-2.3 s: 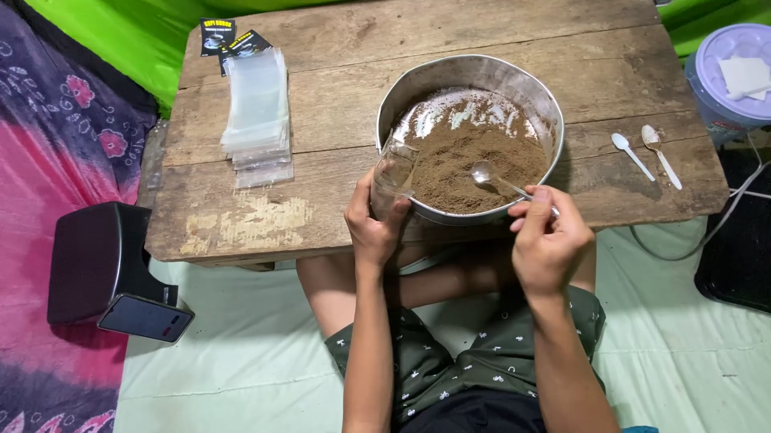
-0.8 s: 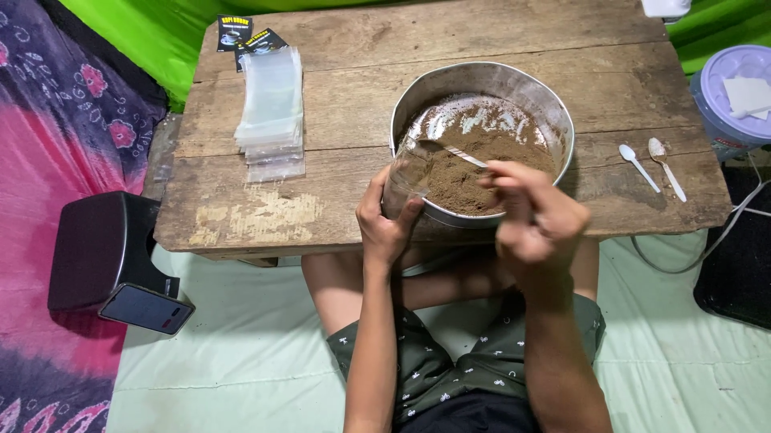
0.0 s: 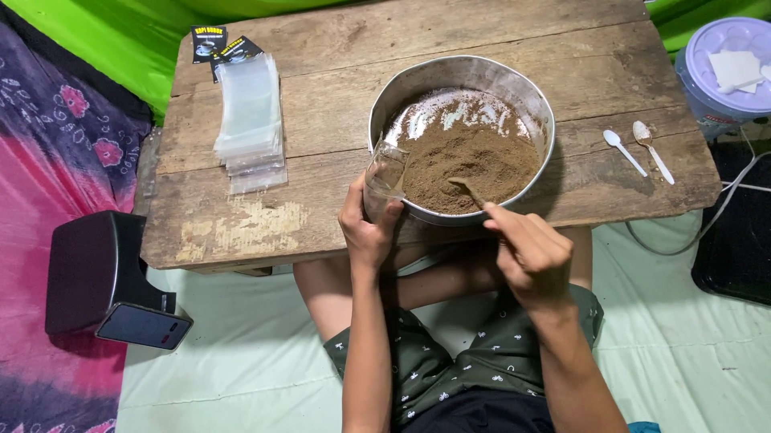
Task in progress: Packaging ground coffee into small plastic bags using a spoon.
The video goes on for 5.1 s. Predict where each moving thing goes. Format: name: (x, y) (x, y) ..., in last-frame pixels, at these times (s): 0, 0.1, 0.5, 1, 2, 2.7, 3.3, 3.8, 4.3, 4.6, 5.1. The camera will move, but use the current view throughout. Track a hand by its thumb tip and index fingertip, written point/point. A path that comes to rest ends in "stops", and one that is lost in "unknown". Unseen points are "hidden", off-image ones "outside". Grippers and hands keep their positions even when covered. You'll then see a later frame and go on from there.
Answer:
long metal spoon: (478, 200) (486, 203) (494, 210) (488, 199) (461, 157) (491, 197) (511, 179) (435, 160) (479, 198) (500, 188) (504, 176)
right hand: (496, 218)/(483, 207) (508, 234)/(494, 218) (521, 222)/(509, 218) (520, 200)/(503, 201) (510, 158)/(487, 162) (527, 190)/(507, 196) (548, 179)/(524, 179) (478, 154)/(454, 159) (514, 193)/(495, 198) (537, 189)/(513, 189) (543, 177)/(518, 176)

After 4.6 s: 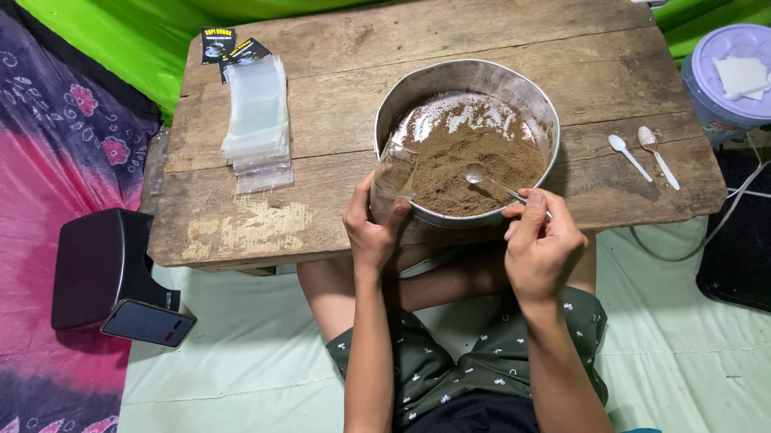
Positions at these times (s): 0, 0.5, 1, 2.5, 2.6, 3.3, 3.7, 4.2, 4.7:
small clear plastic bag of coffee: (390, 182) (390, 179) (391, 186) (389, 185) (390, 188) (364, 212) (335, 225) (326, 220) (322, 225)
long metal spoon: (506, 190) (510, 178) (425, 170) (425, 171) (420, 166) (374, 207) (332, 221) (312, 213) (294, 217)
left hand: (417, 207)/(386, 169) (417, 205)/(386, 167) (417, 203)/(385, 169) (412, 208)/(381, 171) (414, 209)/(382, 169) (362, 247)/(350, 199) (335, 250)/(334, 209) (317, 245)/(325, 250) (314, 244)/(330, 238)
right hand: (543, 192)/(519, 192) (549, 180)/(524, 178) (448, 176)/(434, 173) (439, 170)/(426, 172) (440, 168)/(429, 168) (390, 186)/(380, 190) (341, 206)/(345, 208) (312, 199)/(317, 201) (305, 210)/(308, 215)

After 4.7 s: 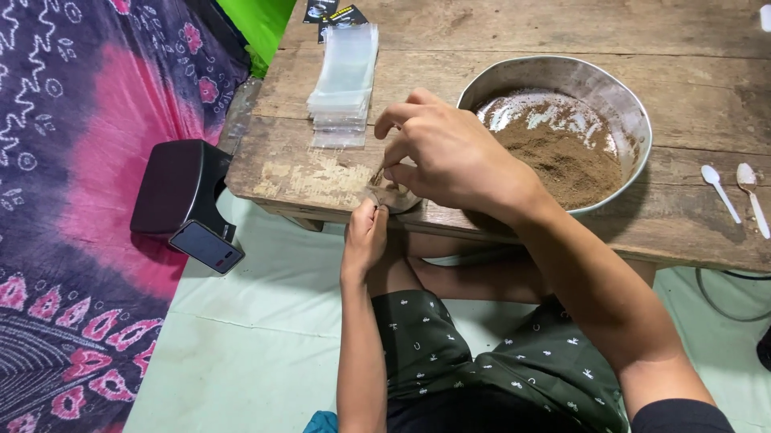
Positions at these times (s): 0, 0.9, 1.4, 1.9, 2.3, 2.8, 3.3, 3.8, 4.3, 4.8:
long metal spoon: (381, 176) (377, 172) (377, 174) (376, 173) (367, 173) (356, 177) (362, 174) (367, 172) (375, 173) (384, 168)
left hand: (380, 210)/(395, 209) (381, 209)/(399, 205) (381, 212)/(396, 209) (382, 209)/(395, 199) (371, 202)/(384, 182) (367, 212)/(379, 190) (372, 208)/(378, 187) (372, 206)/(377, 180) (376, 206)/(379, 183) (377, 203)/(384, 183)
right hand: (392, 171)/(393, 176) (393, 164)/(394, 173) (394, 167)/(398, 176) (389, 164)/(389, 172) (380, 167)/(383, 173) (359, 175)/(359, 170) (369, 176)/(370, 166) (378, 173)/(376, 165) (384, 173)/(385, 165) (395, 164)/(390, 159)

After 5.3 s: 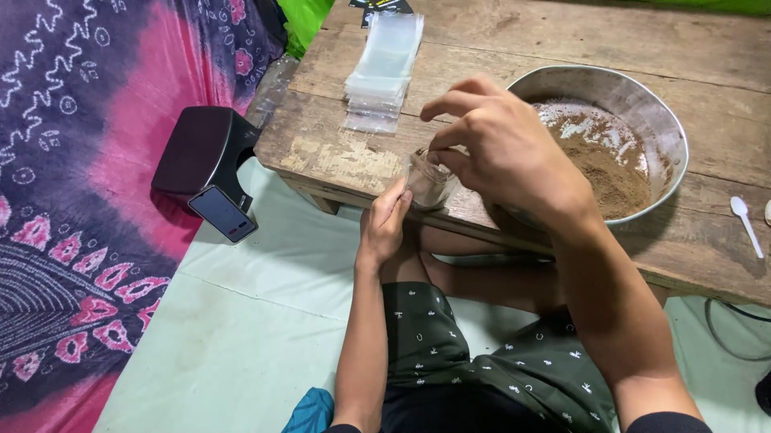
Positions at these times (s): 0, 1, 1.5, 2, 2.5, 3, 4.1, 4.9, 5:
long metal spoon: (423, 155) (424, 155) (433, 147) (430, 150) (431, 149) (431, 152) (427, 143) stops

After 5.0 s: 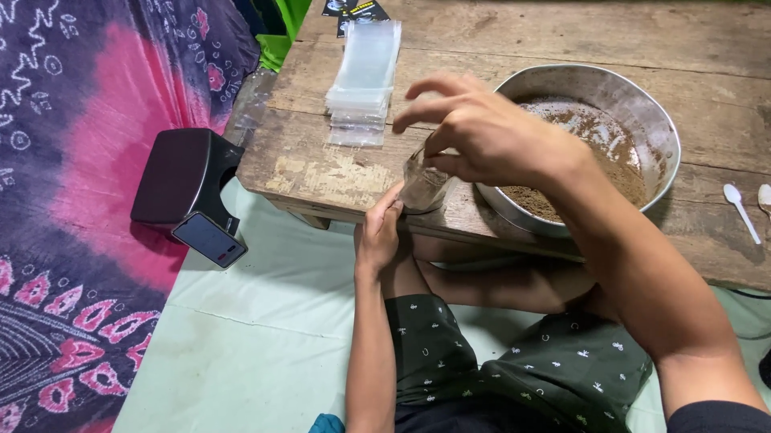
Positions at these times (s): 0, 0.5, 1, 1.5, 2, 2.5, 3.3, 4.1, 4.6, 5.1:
small clear plastic bag of coffee: (423, 184) (423, 186) (420, 184) (423, 185) (427, 184) (432, 183) (464, 162) (470, 142) stops
long metal spoon: (420, 155) (419, 160) (416, 152) (417, 155) (428, 147) (439, 157) (501, 141) (622, 201) (597, 213) (571, 214)
left hand: (395, 208)/(405, 182) (402, 210)/(407, 183) (425, 214)/(412, 183) (427, 215)/(418, 180) (427, 216)/(418, 174) (438, 213)/(421, 178) (465, 190)/(444, 154) (443, 194)/(430, 158) (456, 204)/(466, 238) (563, 234)/(566, 234)
right hand: (437, 167)/(431, 161) (431, 167)/(427, 164) (431, 153)/(435, 161) (442, 165)/(444, 167) (451, 151)/(445, 153) (455, 145)/(447, 145) (525, 127)/(531, 123) (658, 221)/(658, 228) (632, 236)/(627, 249) (583, 242)/(564, 248)

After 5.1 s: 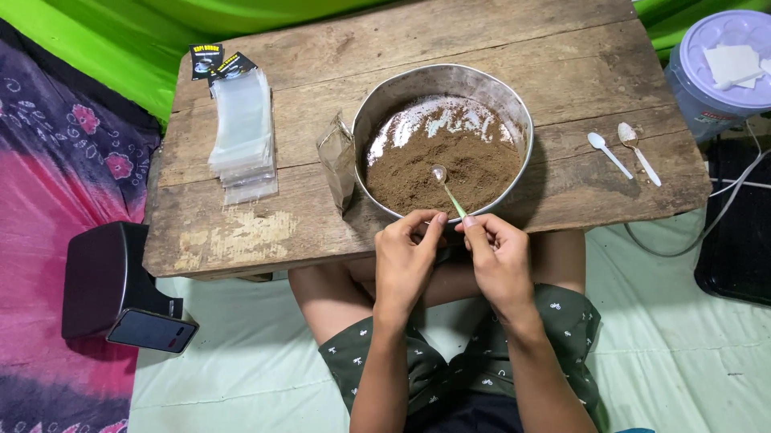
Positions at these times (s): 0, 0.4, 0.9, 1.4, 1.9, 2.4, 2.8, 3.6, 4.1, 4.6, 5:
long metal spoon: (452, 197) (458, 195) (458, 195) (458, 195) (458, 195) (460, 203) (450, 211) (436, 196) (428, 191) stops
larger coffee-stained white plastic spoon: (640, 154) (640, 154) (640, 154) (642, 147) (645, 142) (517, 158) (497, 186) (489, 177) (485, 172) stops
left hand: (442, 220)/(447, 219) (448, 219)/(441, 234) (581, 210)/(569, 219) (633, 182)/(618, 187) (643, 179)/(633, 180) (481, 234)/(471, 256) (447, 229)/(455, 252) (428, 215)/(431, 224) (410, 209)/(415, 209) (417, 208)/(418, 199) (419, 208)/(419, 206)
right hand: (468, 220)/(454, 231) (506, 213)/(485, 243) (643, 202)/(632, 203) (653, 177)/(656, 172) (654, 176)/(658, 178) (539, 192)/(540, 183) (518, 192)/(516, 186) (498, 178)/(491, 173) (498, 172)/(492, 169) (496, 173)/(488, 170) (495, 178)/(485, 176)

